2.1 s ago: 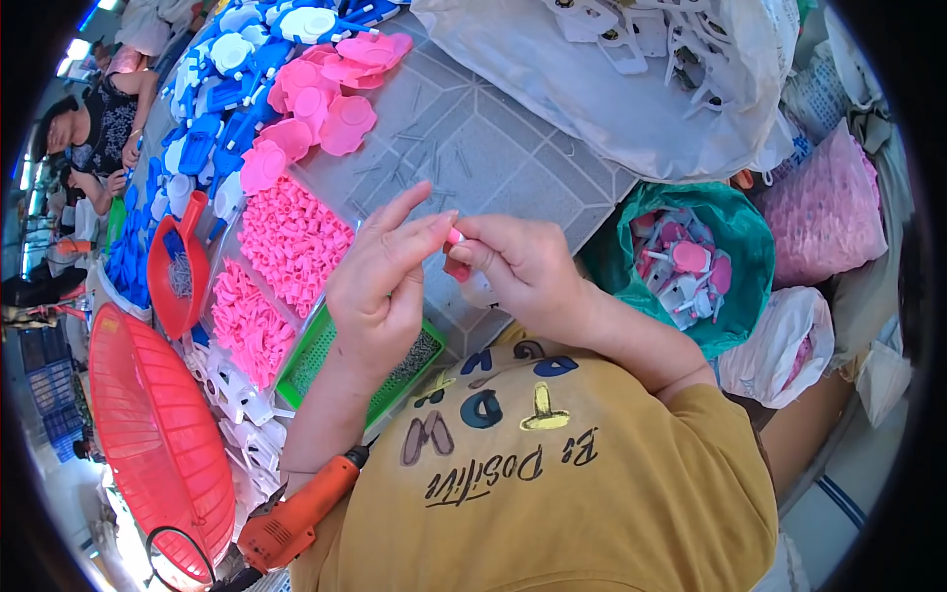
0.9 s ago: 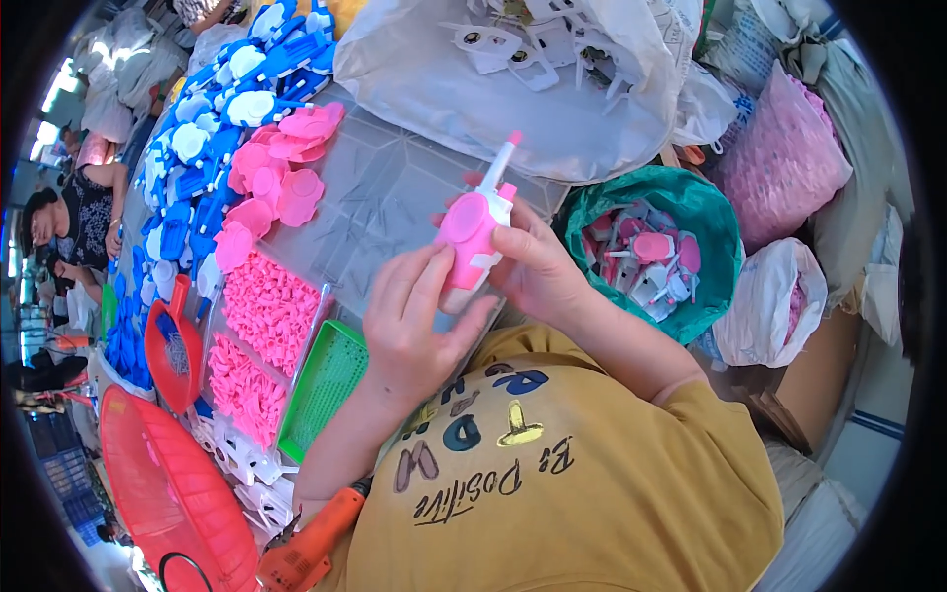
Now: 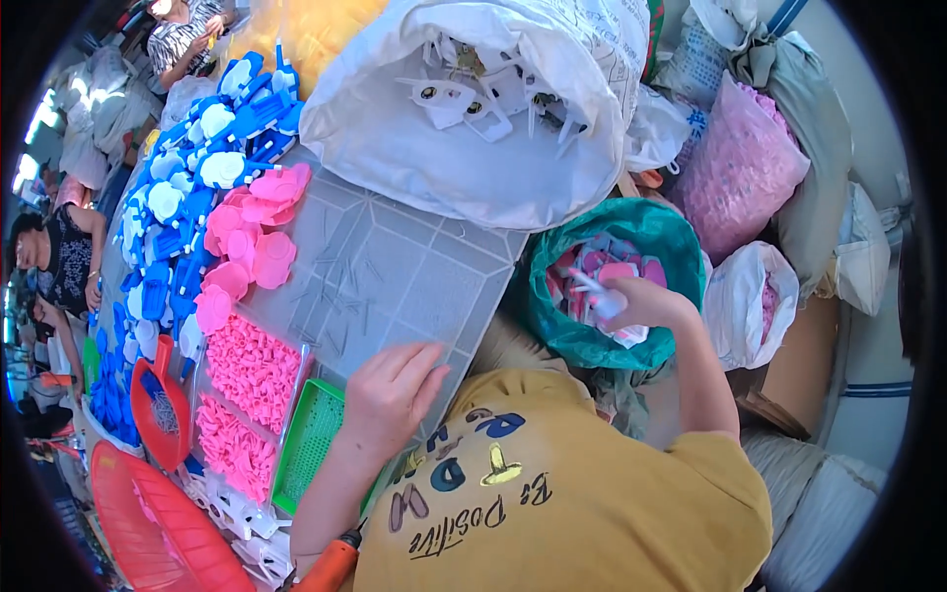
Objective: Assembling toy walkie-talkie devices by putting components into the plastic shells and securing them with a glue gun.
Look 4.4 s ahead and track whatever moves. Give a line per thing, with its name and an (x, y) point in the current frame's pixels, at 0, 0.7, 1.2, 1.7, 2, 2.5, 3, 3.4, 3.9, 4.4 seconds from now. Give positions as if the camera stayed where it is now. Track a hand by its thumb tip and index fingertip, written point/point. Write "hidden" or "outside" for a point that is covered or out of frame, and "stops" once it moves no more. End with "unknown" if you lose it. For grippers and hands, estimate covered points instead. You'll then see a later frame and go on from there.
white front shell with speaker: hidden hidden (423, 100) (441, 259) (432, 277) (375, 343) (357, 336) (327, 352) (384, 371) (443, 366)
white back shell with antenna: hidden hidden hidden (388, 239) (373, 297) (373, 297) (378, 287) (373, 330) (381, 352) (356, 321)
small wired circuit board: hidden hidden hidden hidden hidden (430, 316) (401, 318) (382, 320) (399, 305) (414, 292)
left hand: (444, 373)/(435, 349) (432, 384)/(431, 371) (432, 389)/(430, 378) (395, 332)/(378, 300) (411, 335)/(388, 294) (391, 336)/(366, 301) (376, 331)/(359, 293) (345, 355)/(326, 295) (410, 393)/(406, 339) (420, 353)/(397, 331)
right hand: (610, 335)/(602, 290) (436, 116)/(443, 85) (434, 121)/(433, 104) (479, 276)/(427, 243) (460, 289)/(422, 247) (456, 246)/(445, 226) (423, 282)/(394, 235) (417, 296)/(386, 267) (401, 306)/(388, 310) (412, 253)/(375, 263)

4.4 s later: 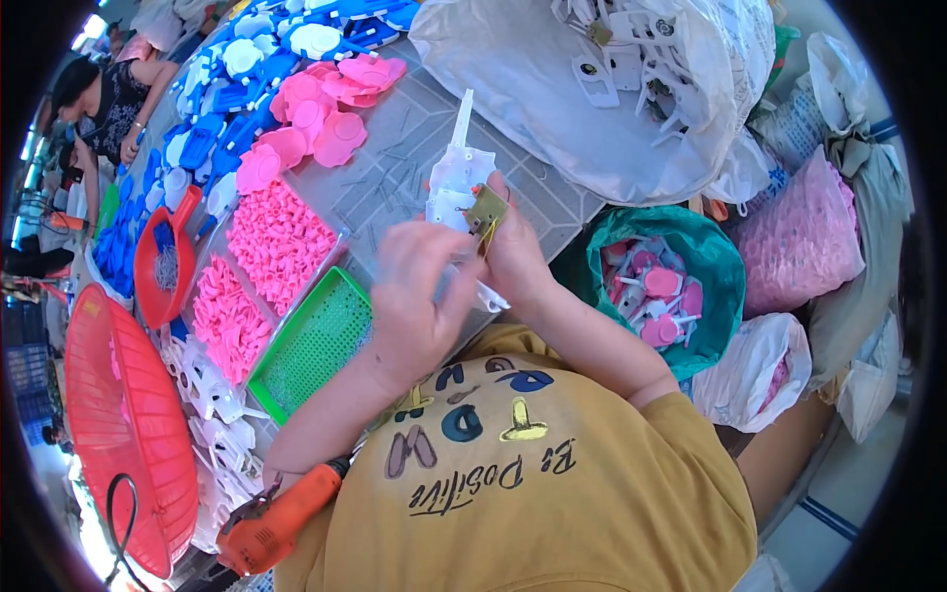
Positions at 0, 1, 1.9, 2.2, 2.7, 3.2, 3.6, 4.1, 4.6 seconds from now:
white front shell with speaker: (487, 297) (476, 288) (447, 305) (448, 305) (452, 304) (450, 311) (438, 307) (443, 311) (413, 288)
white back shell with antenna: (457, 192) (466, 195) (471, 231) (473, 230) (473, 227) (469, 230) (470, 236) (471, 236) (464, 249)
small wired circuit board: (485, 212) (473, 227) (461, 202) (460, 204) (462, 201) (459, 198) (454, 204) (458, 199) (460, 213)
left hand: (477, 271)/(465, 239) (444, 242)/(438, 226) (430, 220)/(425, 201) (431, 221)/(429, 205) (438, 225)/(433, 207) (433, 218)/(427, 203) (431, 214)/(426, 201) (430, 216)/(423, 206) (430, 224)/(424, 215)
right hand: (500, 171)/(454, 170) (471, 195)/(470, 170) (480, 231)/(456, 168) (484, 197)/(459, 177) (481, 199)/(464, 182) (471, 191)/(456, 183) (465, 190)/(455, 188) (469, 197)/(458, 184) (478, 189)/(459, 197)

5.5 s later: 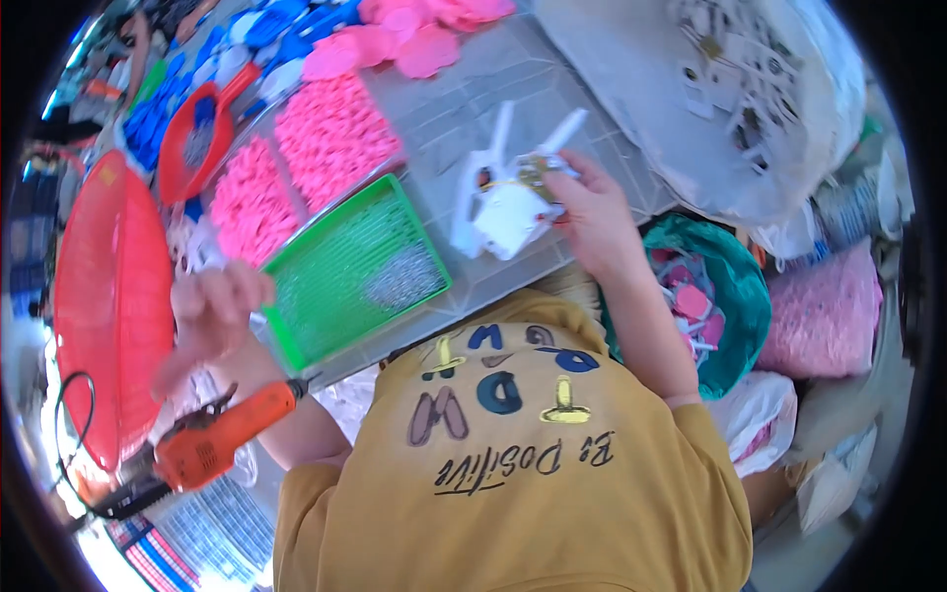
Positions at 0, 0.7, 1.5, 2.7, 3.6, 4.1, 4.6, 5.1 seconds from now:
white front shell with speaker: (475, 195) (474, 174) (474, 174) (474, 174) (474, 174) (486, 221) (484, 242) (479, 257)
white back shell with antenna: (521, 207) (502, 201) (503, 221) (504, 229) (514, 218) (537, 216) (536, 226) (530, 233)
small wired circuit board: (542, 178) (528, 184) (527, 202) (505, 213) (527, 196) (540, 186) (535, 195) (535, 199)
orange electric screwdriver: (225, 435) (195, 311) (220, 369) (360, 259) (388, 224) (258, 439) stops
left hand: (171, 383)/(203, 310) (236, 316)/(223, 256) (267, 340)/(248, 330) (496, 254)/(488, 209) (517, 238)/(518, 205) (218, 380)/(485, 286) (511, 184)/(515, 166) (520, 184)/(512, 174)
right hand: (548, 170)/(536, 153) (532, 179)/(526, 162) (531, 209)/(522, 188) (511, 217)/(499, 197) (510, 219)/(497, 204) (555, 188)/(550, 167) (552, 186)/(529, 174) (537, 195)/(518, 173)

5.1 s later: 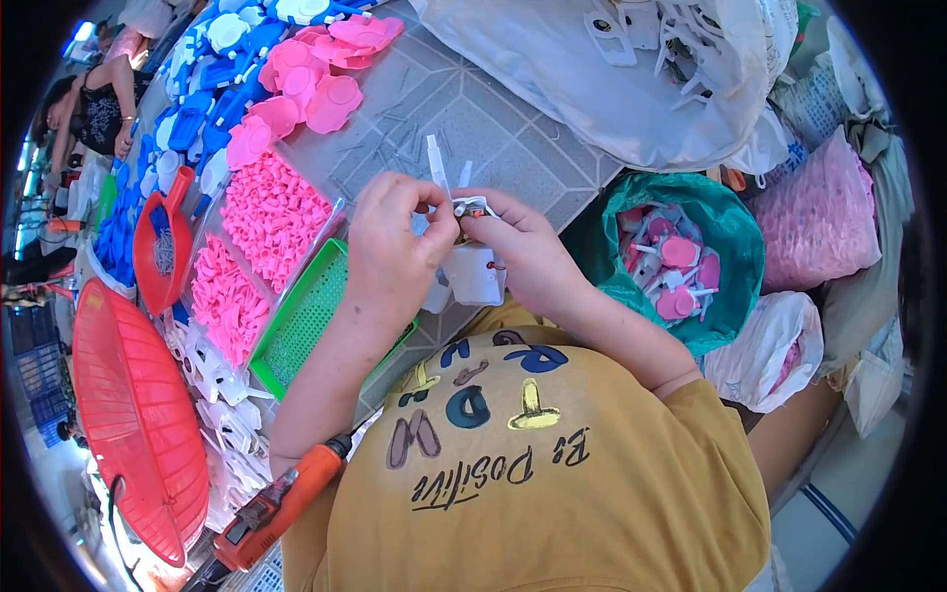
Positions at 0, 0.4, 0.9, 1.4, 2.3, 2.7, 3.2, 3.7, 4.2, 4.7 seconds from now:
white front shell with speaker: (435, 289) (440, 250) hidden hidden hidden (444, 265) (445, 257) (449, 306) (448, 267) (436, 269)
white back shell with antenna: (472, 255) (478, 257) (483, 258) (484, 261) (477, 262) (483, 266) (494, 251) (484, 270) (481, 253) (472, 249)
small wired circuit board: (468, 219) (464, 224) (471, 220) (474, 226) (478, 227) (473, 230) (482, 221) (474, 245) (466, 235) (468, 218)
left hand: (445, 212)/(433, 206) (444, 199)/(429, 171) (451, 219)/(444, 208) (453, 215)/(441, 202) (455, 213)/(446, 209) (453, 209)/(452, 209) (420, 186)/(414, 184) (348, 143)/(353, 134) (346, 146)/(350, 135) (385, 165)/(390, 145)
right hand: (466, 216)/(445, 198) (478, 210)/(452, 199) (484, 213)/(465, 197) (482, 219)/(460, 204) (477, 231)/(460, 205) (482, 225)/(461, 210) (491, 215)/(465, 199) (479, 222)/(446, 222) (463, 227)/(447, 215) (466, 195)/(433, 188)

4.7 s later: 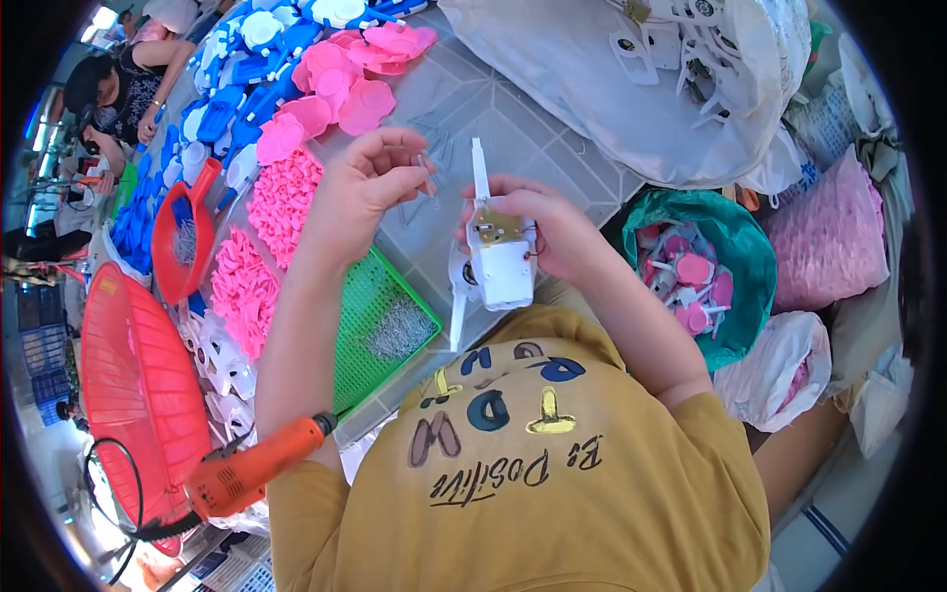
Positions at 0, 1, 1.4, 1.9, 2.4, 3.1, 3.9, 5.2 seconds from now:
white front shell with speaker: (463, 275) (446, 297) (446, 296) (446, 297) (446, 297) (445, 290) (441, 282) (434, 294)
white back shell with antenna: (500, 256) (488, 284) (485, 283) (485, 285) (484, 284) (484, 283) (479, 286) (461, 295)
small wired circuit board: (497, 226) (482, 256) (482, 257) (481, 258) (480, 257) (476, 255) (475, 257) (463, 267)
orange electric screwdriver: (256, 466) (256, 466) (256, 466) (256, 466) (256, 466) (244, 458) (251, 465) (312, 321)
left hand: (420, 170)/(425, 152) (445, 199)/(441, 188) (446, 198)/(441, 188) (445, 198)/(440, 187) (447, 198)/(444, 186) (221, 482)/(204, 408) (291, 423)/(268, 413) (397, 286)/(369, 238)
right hand: (497, 204)/(464, 196) (464, 212)/(449, 232) (462, 214)/(450, 238) (462, 212)/(450, 236) (463, 213)/(451, 234) (462, 213)/(450, 223) (460, 218)/(445, 227) (444, 227)/(432, 241)

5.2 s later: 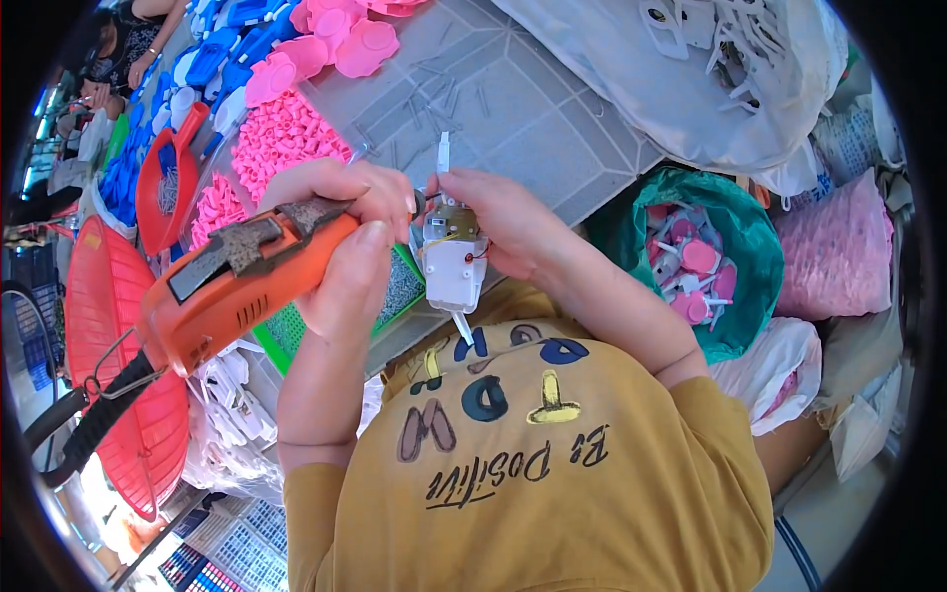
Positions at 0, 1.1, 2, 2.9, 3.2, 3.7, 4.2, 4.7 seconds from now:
white front shell with speaker: (423, 252) (472, 314) (446, 233) (431, 235) (429, 263) stops
white back shell with antenna: (453, 255) (452, 258) (496, 241) (477, 245) (470, 253) stops
small wired circuit board: (457, 223) (455, 225) (496, 210) (478, 214) (469, 221) stops
orange electric screwdriver: (252, 278) (282, 281) (266, 242) (228, 312) (248, 309) (274, 288) stops
left hand: (374, 238)/(344, 178) (411, 229)/(384, 201) (361, 222)/(337, 185) (322, 258)/(293, 204) (372, 273)/(344, 205) (390, 244)/(364, 187) stops
right hand: (440, 178)/(426, 192) (443, 175)/(426, 192) (493, 159)/(474, 170) (468, 166)/(452, 181) (458, 174)/(441, 188) stops

